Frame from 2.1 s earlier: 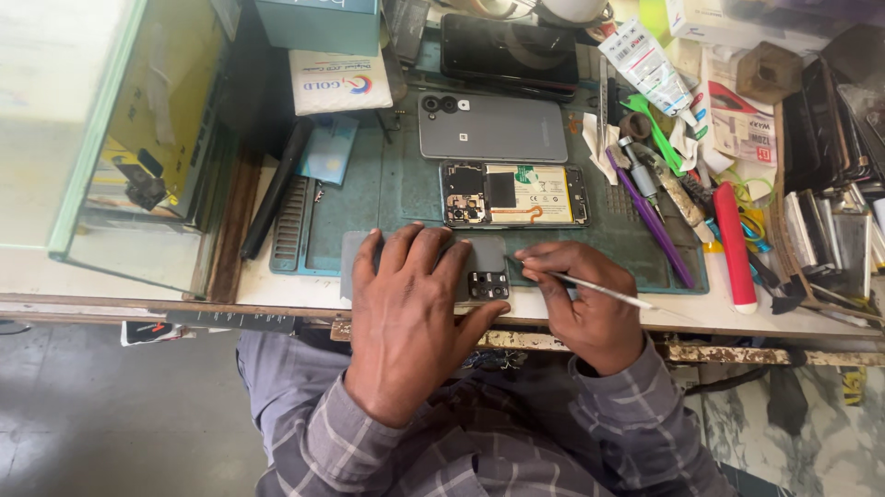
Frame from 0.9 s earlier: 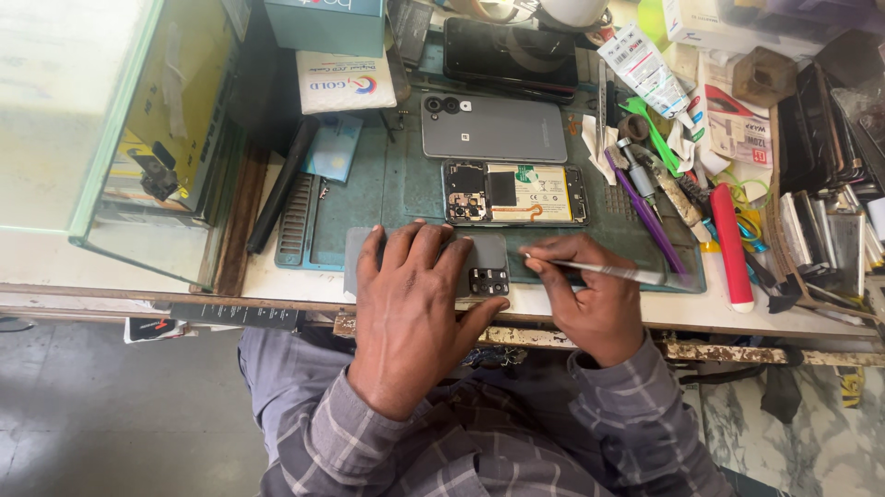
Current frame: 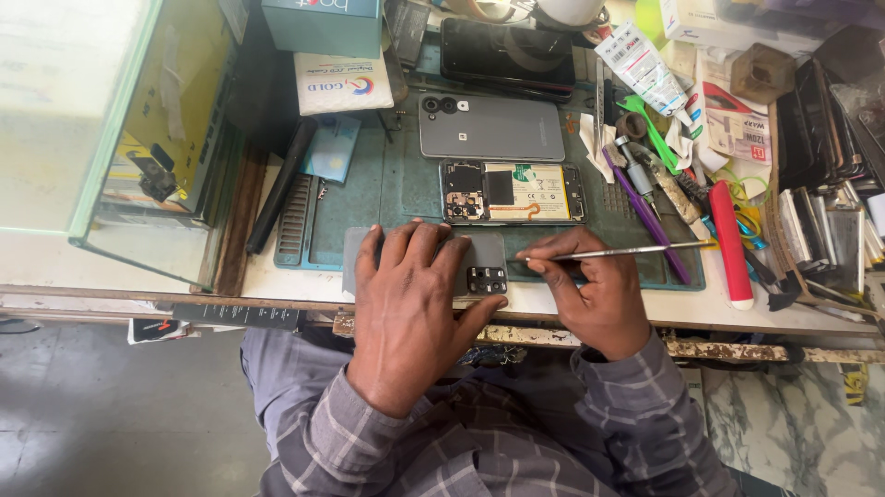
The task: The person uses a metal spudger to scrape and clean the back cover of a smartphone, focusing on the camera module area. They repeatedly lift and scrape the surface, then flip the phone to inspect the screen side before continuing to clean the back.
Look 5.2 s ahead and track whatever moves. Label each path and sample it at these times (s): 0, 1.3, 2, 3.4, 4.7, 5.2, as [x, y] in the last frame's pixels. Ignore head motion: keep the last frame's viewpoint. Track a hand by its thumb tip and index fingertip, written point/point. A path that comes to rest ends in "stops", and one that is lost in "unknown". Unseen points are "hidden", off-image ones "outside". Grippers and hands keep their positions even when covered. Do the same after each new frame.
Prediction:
thin metal spudger: [611, 253] [611, 254] [598, 269] [608, 287] [582, 361] [620, 355]
iridescent light blue phone back cover: [425, 262] [424, 263] [425, 262] [421, 261] [483, 271] [500, 284]
left hand: [499, 306]/[462, 242] [499, 305]/[461, 242] [498, 302]/[462, 241] [487, 311]/[456, 249] [476, 278]/[491, 246] [451, 275]/[453, 233]
right hand: [535, 261]/[536, 255] [536, 264]/[536, 258] [530, 254]/[532, 244] [526, 267]/[535, 262] [512, 314]/[531, 259] [559, 321]/[572, 276]

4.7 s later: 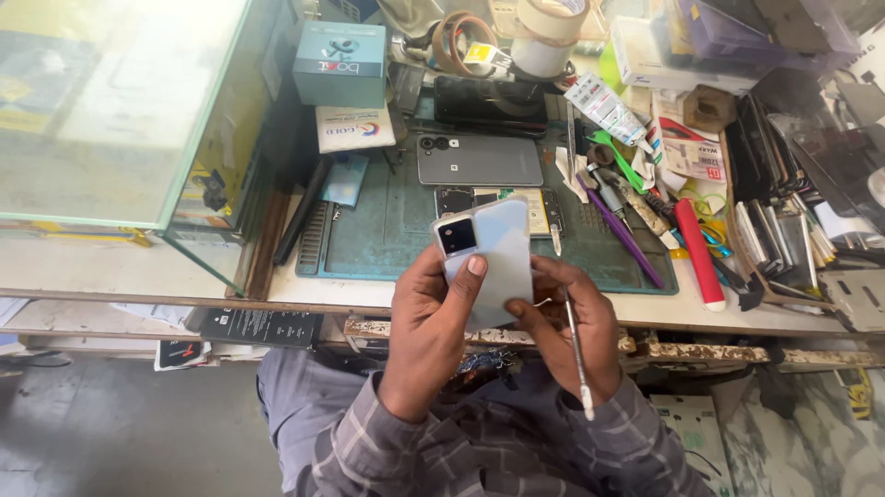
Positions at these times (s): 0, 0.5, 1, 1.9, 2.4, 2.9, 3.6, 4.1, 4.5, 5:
thin metal spudger: [575, 345] [608, 341] [571, 333] [593, 339] [594, 340] [662, 268] [584, 229] [609, 228] [606, 227] [620, 222]
iridescent light blue phone back cover: [487, 264] [502, 280] [495, 270] [512, 282] [518, 286] [579, 205] [515, 211] [514, 211] [515, 219] [523, 221]
opened smartphone body with exposed battery: [498, 213] [498, 213] [498, 213] [498, 213] [498, 213] [498, 213] [498, 213] [498, 213] [515, 221] [521, 219]
left hand: [480, 259]/[492, 238] [461, 267]/[462, 236] [451, 262]/[447, 226] [442, 261]/[457, 260] [449, 273]/[464, 265] [452, 252]/[442, 223] [461, 246]/[446, 208] [467, 241]/[444, 209] [465, 227]/[447, 198] [468, 218]/[453, 203]
right hand: [513, 307]/[527, 259] [554, 314]/[564, 275] [506, 349]/[539, 275] [536, 337]/[558, 301] [542, 340]/[558, 302] [608, 253]/[617, 212] [558, 243]/[539, 212] [553, 242]/[571, 200] [552, 252]/[577, 208] [567, 226]/[576, 191]

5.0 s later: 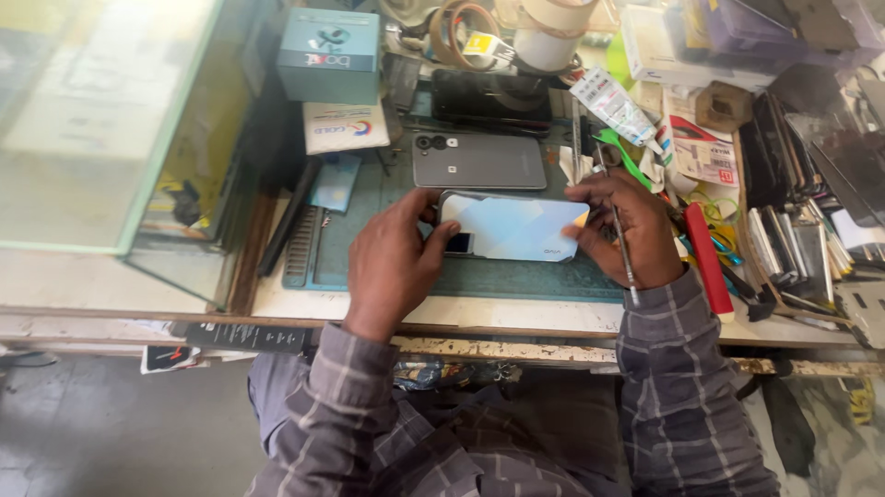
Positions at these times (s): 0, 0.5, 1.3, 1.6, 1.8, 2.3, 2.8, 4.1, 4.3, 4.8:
thin metal spudger: [618, 228] [618, 242] [620, 242] [626, 242] [630, 242] [629, 244] [571, 250] [589, 256] [588, 254] [590, 263]
iridescent light blue phone back cover: [513, 228] [513, 231] [515, 229] [515, 230] [513, 229] [512, 229] [489, 213] [501, 233] stops
opened smartphone body with exposed battery: [512, 224] [514, 227] [517, 226] [516, 227] [515, 226] [514, 226] [489, 214] [501, 239] stops
left hand: [453, 225]/[437, 208] [456, 223]/[446, 201] [458, 223]/[440, 208] [457, 223]/[443, 211] [457, 223]/[443, 212] [459, 219]/[443, 208] [438, 204]/[435, 200] [456, 245]/[467, 228] stops
right hand: [560, 233]/[570, 194] [559, 233]/[564, 211] [564, 226]/[562, 207] [567, 228]/[569, 212] [574, 221]/[575, 216] [575, 215]/[574, 211] [527, 271]/[523, 211] [541, 251]/[531, 223] [539, 256]/[533, 223] [541, 260]/[536, 229]

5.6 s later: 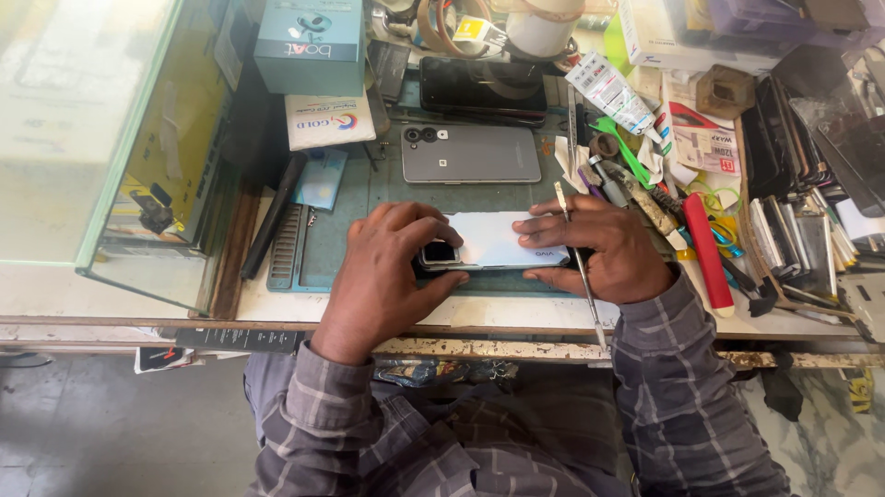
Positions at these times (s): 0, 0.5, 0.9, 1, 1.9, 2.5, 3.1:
thin metal spudger: [581, 265] [586, 267] [583, 263] [582, 262] [577, 255] [577, 253] [598, 256]
left hand: [457, 280]/[451, 247] [460, 281]/[447, 252] [465, 275]/[448, 252] [468, 278]/[448, 250] [473, 279]/[461, 214] [478, 281]/[461, 204] [468, 265]/[449, 197]
right hand: [533, 280]/[531, 244] [539, 290]/[532, 252] [535, 278]/[532, 246] [534, 280]/[535, 243] [536, 290]/[553, 240] [537, 289]/[550, 241] [547, 252]/[563, 229]

